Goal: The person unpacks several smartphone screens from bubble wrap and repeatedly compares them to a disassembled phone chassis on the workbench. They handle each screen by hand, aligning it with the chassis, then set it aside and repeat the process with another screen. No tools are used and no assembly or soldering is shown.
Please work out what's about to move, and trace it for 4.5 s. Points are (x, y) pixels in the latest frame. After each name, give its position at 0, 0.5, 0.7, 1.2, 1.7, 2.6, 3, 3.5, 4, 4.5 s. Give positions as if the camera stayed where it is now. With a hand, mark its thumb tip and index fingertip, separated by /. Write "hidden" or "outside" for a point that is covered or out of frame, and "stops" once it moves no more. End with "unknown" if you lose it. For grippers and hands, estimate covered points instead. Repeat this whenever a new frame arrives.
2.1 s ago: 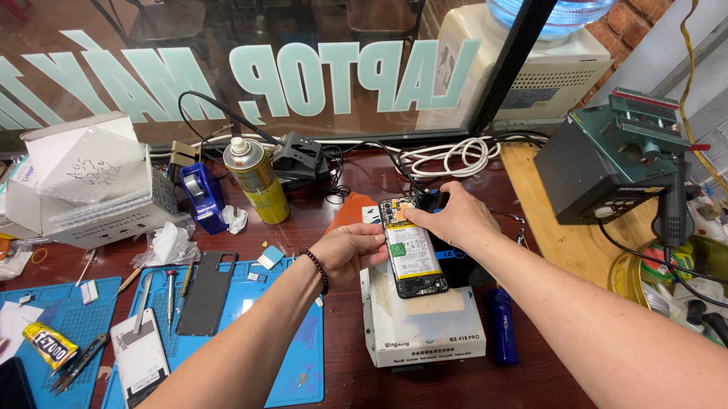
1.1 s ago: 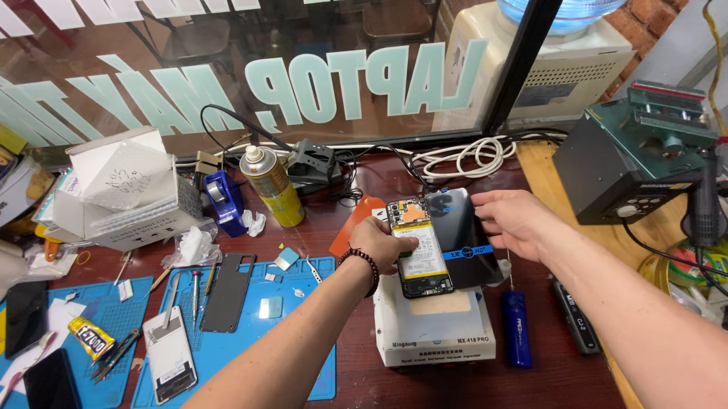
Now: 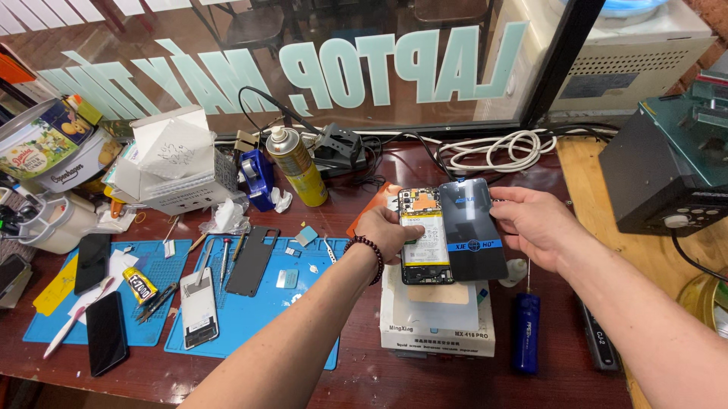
opened phone chassis with battery: (424, 235) (425, 234) (423, 234) (424, 234) (430, 236) (433, 246) (433, 241) (420, 220) (422, 228) (416, 222)
left hand: (423, 232)/(403, 228) (424, 230)/(404, 227) (423, 231)/(404, 227) (423, 231)/(402, 227) (412, 217)/(413, 189) (426, 217)/(429, 190) (422, 215)/(425, 187) (432, 272)/(441, 243) (446, 290)/(447, 254) (442, 271)/(453, 242)

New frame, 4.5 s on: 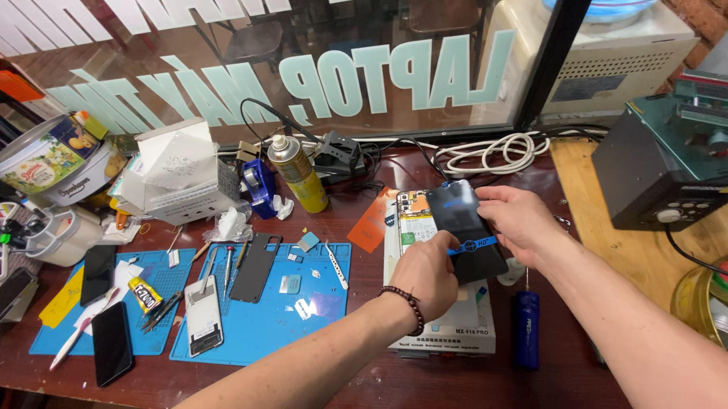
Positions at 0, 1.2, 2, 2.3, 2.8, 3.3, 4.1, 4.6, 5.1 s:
opened phone chassis with battery: (415, 225) (423, 239) stops
phone screen with blue-labelled film: (466, 231) (291, 201) (294, 157) (299, 171) (304, 174) (289, 199) (238, 251) (313, 262) (289, 258)
bubble wrap sleeve marked A95: (182, 162) (182, 162) (211, 221) (218, 233) (225, 235) (246, 230) (239, 253) (314, 263) (290, 258)
left hand: (442, 272)/(452, 243) (255, 200)/(245, 178) (227, 194)/(226, 199) (241, 205)/(241, 210) (242, 204)/(247, 210) (269, 192)/(279, 201) (250, 225)/(261, 232) (209, 199)/(216, 199) (199, 190)/(197, 191)
right hand: (478, 209)/(472, 194) (317, 192)/(318, 189) (332, 146)/(346, 128) (336, 160)/(351, 142) (341, 162)/(355, 142) (321, 183)/(340, 161) (268, 230)/(283, 216) (339, 254)/(349, 256) (316, 246)/(336, 235)

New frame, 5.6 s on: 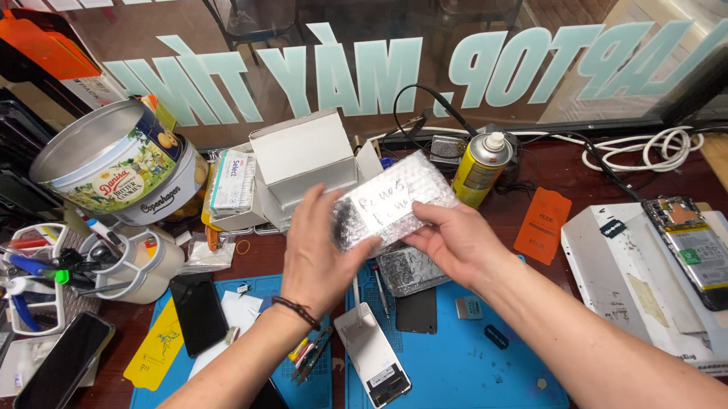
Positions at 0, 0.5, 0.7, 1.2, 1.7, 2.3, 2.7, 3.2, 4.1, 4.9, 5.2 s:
bubble wrap sleeve marked Reno5: (394, 204) (422, 223) (429, 226) (428, 224) (410, 241) (408, 260) (406, 260) (390, 247) stops
plain black phone screen with silver back: (391, 207) (421, 223) (430, 226) (430, 224) (488, 218) (501, 237) (496, 246) (475, 243) (478, 245) (595, 238) outside
left hand: (368, 235)/(332, 196) (372, 213)/(380, 215) (378, 218)/(389, 217) (377, 212)/(386, 213) (365, 235)/(375, 234) (377, 259)/(356, 252) (382, 252)/(358, 238) (450, 245)/(457, 244) (456, 265)/(463, 264) (560, 248)/(576, 265) (656, 277)/(646, 273)
right hand: (417, 203)/(405, 195) (495, 200)/(482, 188) (503, 209)/(494, 199) (501, 210)/(483, 207) (549, 205)/(532, 204) (561, 220)/(542, 221) (552, 227)/(534, 227) (531, 209)/(514, 215) (533, 202)/(506, 202) (625, 238)/(606, 238) outside/(725, 226)

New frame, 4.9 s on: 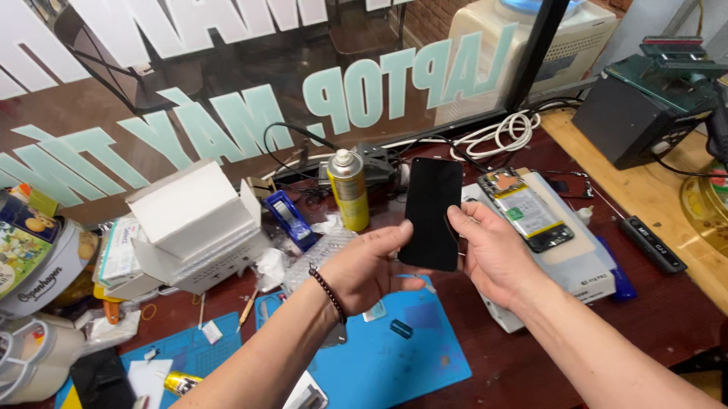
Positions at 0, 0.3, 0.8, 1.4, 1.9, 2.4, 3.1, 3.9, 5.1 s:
opened phone chassis with battery: (524, 209) (524, 209) (516, 201) (531, 198) (525, 197) (520, 197) (520, 206) (523, 211) (499, 209)
plain black phone screen with silver back: (431, 214) (535, 180) (540, 186) (541, 193) (525, 194) (522, 194) (524, 193) (527, 198) (527, 191)
left hand: (405, 228)/(423, 240) (493, 233)/(489, 232) (511, 228)/(503, 223) (541, 250)/(540, 231) (528, 256)/(534, 235) (517, 258)/(528, 235) (496, 206)/(484, 195) (493, 209)/(484, 210) (466, 206)/(456, 205)
right hand: (453, 207)/(443, 211) (542, 187)/(526, 181) (555, 188)/(540, 187) (559, 193)/(543, 189) (541, 191)/(526, 191) (536, 193)/(526, 192) (538, 194)/(524, 195) (542, 198)/(526, 197) (537, 192)/(527, 191)

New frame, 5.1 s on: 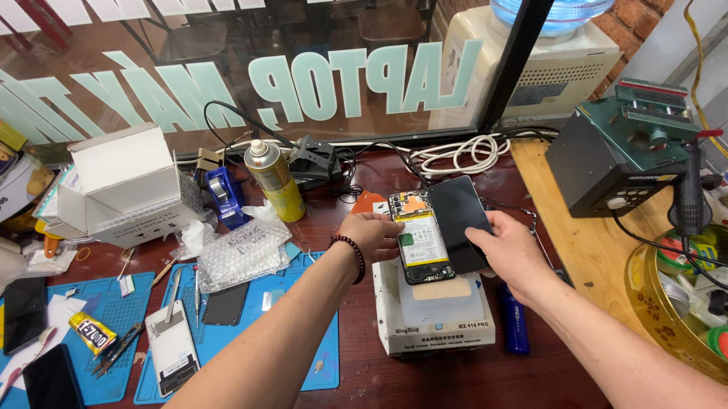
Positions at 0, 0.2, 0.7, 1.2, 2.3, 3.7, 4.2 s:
plain black phone screen with silver back: (461, 224) (464, 229) (469, 236) stops
right hand: (468, 228)/(464, 223) (456, 221)/(481, 201) (427, 218)/(475, 174) (428, 221)/(478, 180) stops

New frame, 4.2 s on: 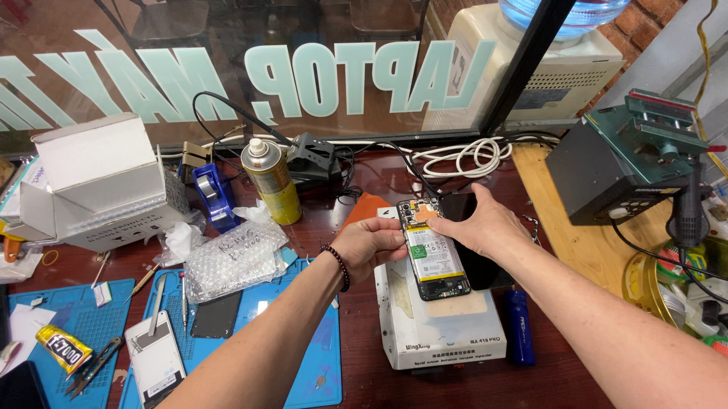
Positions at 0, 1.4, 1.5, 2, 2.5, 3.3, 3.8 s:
opened phone chassis with battery: (432, 248) (432, 248) (432, 248) (432, 248) (430, 246) (413, 243) (409, 240)
plain black phone screen with silver back: (475, 247) (475, 247) (475, 247) (475, 247) (474, 243) (459, 234) (454, 232)
left hand: (401, 236)/(404, 227) (399, 235)/(402, 227) (399, 235)/(403, 228) (400, 235)/(404, 228) (423, 245)/(404, 232) (408, 242)/(385, 230) (404, 240)/(383, 232)
right hand: (430, 229)/(478, 187) (429, 229)/(478, 186) (429, 229)/(478, 186) (429, 228)/(477, 187) (443, 208)/(482, 182) (514, 175)/(473, 197) (504, 176)/(468, 197)

